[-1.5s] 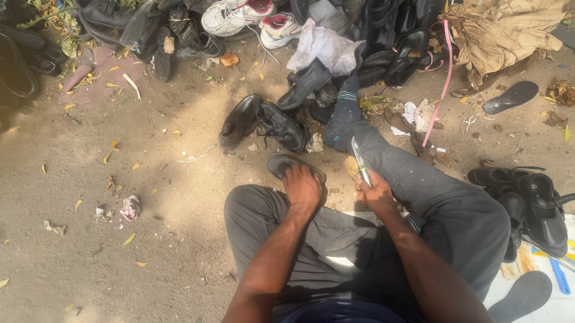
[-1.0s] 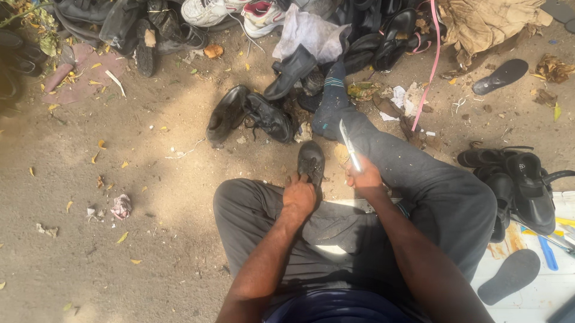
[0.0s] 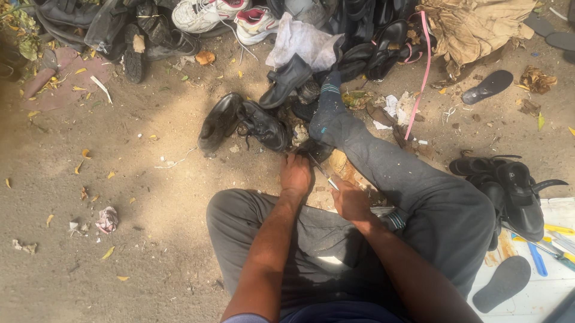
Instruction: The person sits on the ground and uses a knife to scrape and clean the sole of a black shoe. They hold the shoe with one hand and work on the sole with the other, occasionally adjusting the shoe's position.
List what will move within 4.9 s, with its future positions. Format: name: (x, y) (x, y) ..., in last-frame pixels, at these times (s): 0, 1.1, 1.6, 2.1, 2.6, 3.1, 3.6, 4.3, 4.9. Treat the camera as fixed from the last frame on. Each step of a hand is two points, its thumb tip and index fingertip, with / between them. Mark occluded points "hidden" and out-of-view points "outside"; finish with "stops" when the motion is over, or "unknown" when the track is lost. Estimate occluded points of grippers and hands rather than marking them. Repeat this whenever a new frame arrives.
knife with steel blade: (327, 177) (319, 171) (319, 173) (318, 173) (315, 176) (319, 184) (322, 195) (325, 191) (345, 194)
small black shoe: (313, 152) (311, 154) (309, 155) (309, 155) (311, 155) (319, 158) (323, 160) (323, 158) (340, 162)
left hand: (307, 165)/(305, 162) (306, 173)/(308, 164) (303, 163)/(304, 161) (304, 166)/(300, 161) (308, 168)/(306, 164) (317, 169)/(316, 165) (319, 170)/(318, 165) (306, 182)/(314, 170) (347, 176)/(345, 170)
right hand: (330, 189)/(333, 173) (326, 186)/(328, 181) (326, 185)/(330, 171) (323, 185)/(324, 180) (316, 185)/(316, 183) (318, 194)/(318, 195) (318, 208)/(325, 199) (324, 202)/(324, 197) (343, 204)/(347, 202)

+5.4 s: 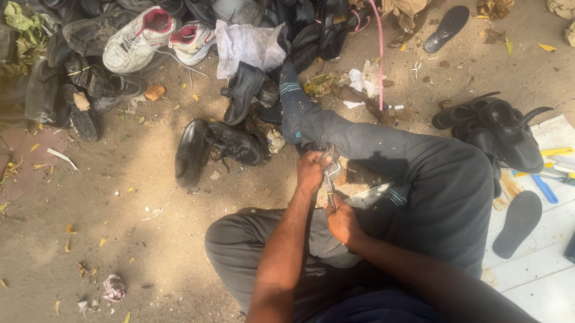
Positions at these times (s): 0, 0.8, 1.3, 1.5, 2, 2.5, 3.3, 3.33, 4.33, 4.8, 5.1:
knife with steel blade: (330, 189) (334, 189) (316, 171) (319, 183) (318, 183) (319, 179) (329, 186) (325, 183) (320, 211) (321, 209) (308, 194)
small black shoe: (322, 156) (300, 163) (292, 168) (293, 165) (294, 167) (295, 162) (296, 167) stops
left hand: (331, 158)/(330, 156) (316, 179)/(314, 177) (303, 159)/(300, 159) (302, 156)/(299, 155) (297, 153)/(300, 157) (286, 140)/(290, 144) (299, 155)/(299, 156) (298, 156)/(297, 154) (276, 154)/(283, 151) (272, 156)/(286, 151) (268, 160)/(278, 152)
right hand: (326, 203)/(326, 194) (335, 203)/(337, 193) (318, 177)/(316, 169) (325, 196)/(328, 185) (325, 196)/(325, 186) (327, 188)/(329, 179) (335, 194)/(336, 183) (334, 194)/(336, 184) (324, 228)/(328, 218) (318, 229)/(326, 213) (302, 200)/(311, 193)

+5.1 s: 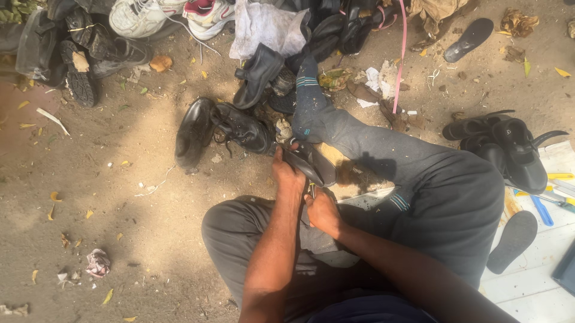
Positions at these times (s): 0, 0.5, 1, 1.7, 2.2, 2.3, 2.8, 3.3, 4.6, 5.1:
knife with steel blade: (313, 190) (330, 193) (312, 157) (310, 163) (336, 181) (346, 179) (346, 184) (315, 163) (400, 117) (343, 148)
small black shoe: (305, 163) (310, 166) (297, 161) (292, 156) (289, 161) (293, 164) (260, 168) (284, 141) (275, 127) (275, 127)
left hand: (276, 151)/(286, 145) (291, 141)/(293, 142) (297, 157)/(284, 161) (294, 158)/(286, 155) (290, 166)/(283, 165) (295, 168)/(286, 169) (266, 176)/(257, 172) (297, 152)/(280, 149) (309, 163)/(311, 163) (167, 132)/(169, 122)
right hand: (306, 195)/(315, 189) (331, 206)/(337, 193) (317, 167)/(314, 149) (316, 168)/(310, 153) (356, 188)/(360, 186) (361, 182)/(359, 183) (353, 189)/(345, 178) (326, 176)/(311, 164) (393, 137)/(386, 136) (340, 169)/(338, 168)

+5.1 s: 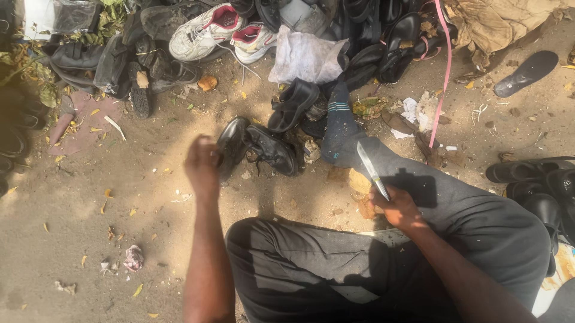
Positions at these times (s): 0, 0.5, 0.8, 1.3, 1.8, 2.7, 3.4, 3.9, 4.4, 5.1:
knife with steel blade: (374, 173) (357, 178) (360, 171) (366, 175) (358, 186) (347, 190) (347, 191) (337, 170) (297, 169) (325, 166)
black lace-up shoe: (273, 150) (284, 155) (302, 168) (310, 186) (319, 174) (317, 177) (318, 177) (311, 180) (311, 178) (317, 180)
left hand: (206, 142)/(209, 133) (277, 144)/(249, 143) (302, 187)/(289, 172) (310, 212)/(287, 190) (332, 194)/(307, 174) (322, 194)/(312, 189) (318, 177)/(307, 168) (307, 161)/(304, 164) (310, 166)/(309, 165) (315, 189)/(312, 186)
right hand: (367, 194)/(366, 193) (359, 197)/(359, 199) (361, 192)/(360, 192) (367, 198)/(368, 192) (361, 209)/(363, 210) (357, 202)/(359, 205) (357, 205)/(358, 209) (337, 195)/(334, 189) (318, 188)/(314, 180) (325, 190)/(334, 181)

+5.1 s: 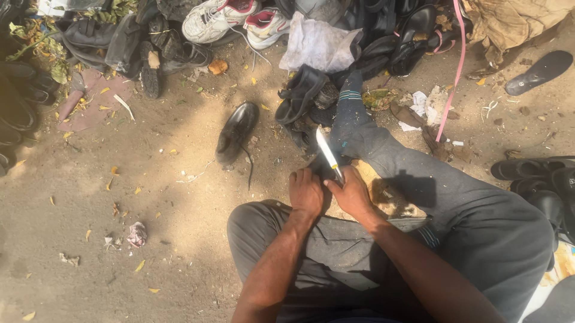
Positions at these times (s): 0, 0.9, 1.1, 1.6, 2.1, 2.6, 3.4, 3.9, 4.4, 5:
knife with steel blade: (330, 157) (323, 178) (323, 176) (320, 174) (321, 181) (327, 191) (325, 190) (334, 212) (352, 224) (368, 234)
black lace-up shoe: (322, 170) (322, 166) (323, 166) (323, 165) (324, 168) (323, 169) (328, 167) (337, 171) (348, 178) (354, 183)
left hand: (318, 181)/(315, 177) (317, 184)/(316, 181) (316, 185)/(314, 181) (316, 183)/(314, 181) (313, 177)/(311, 173) (309, 174)/(307, 170) (321, 183)/(320, 179) (330, 185)/(331, 180) (346, 195)/(346, 191) (359, 218)/(365, 211)
right hand: (329, 182)/(338, 173) (334, 193)/(338, 188) (337, 195)/(338, 192) (328, 190)/(333, 190) (330, 199)/(336, 194) (332, 208)/(339, 202) (324, 195)/(329, 196) (331, 223)/(329, 230) (350, 237)/(352, 241) (362, 244)/(364, 250)

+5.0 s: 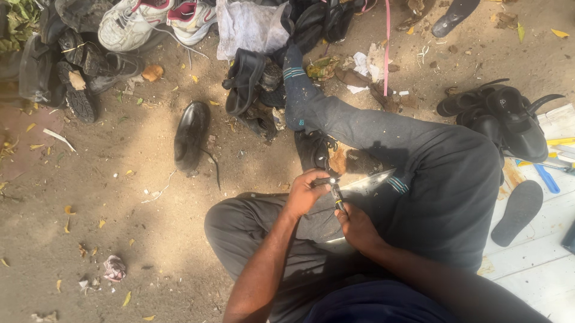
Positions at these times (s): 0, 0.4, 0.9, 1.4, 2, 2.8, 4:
knife with steel blade: (338, 198) (338, 196) (339, 171) (335, 180) (332, 185) (330, 190) (344, 178)
black lace-up shoe: (314, 154) (313, 155) (311, 147) (318, 145) (320, 149) (324, 155) (284, 170)
left hand: (327, 186)/(330, 178) (315, 194)/(318, 194) (324, 180)/(329, 176) (339, 157)/(337, 161) (329, 149)/(330, 152) (327, 152)/(327, 152) (317, 181)/(315, 178)
right hand: (335, 209)/(339, 214) (339, 207)/(343, 216) (346, 180)/(353, 180) (334, 189)/(338, 195) (330, 197)/(333, 205) (326, 201)/(325, 202) (343, 194)/(345, 193)

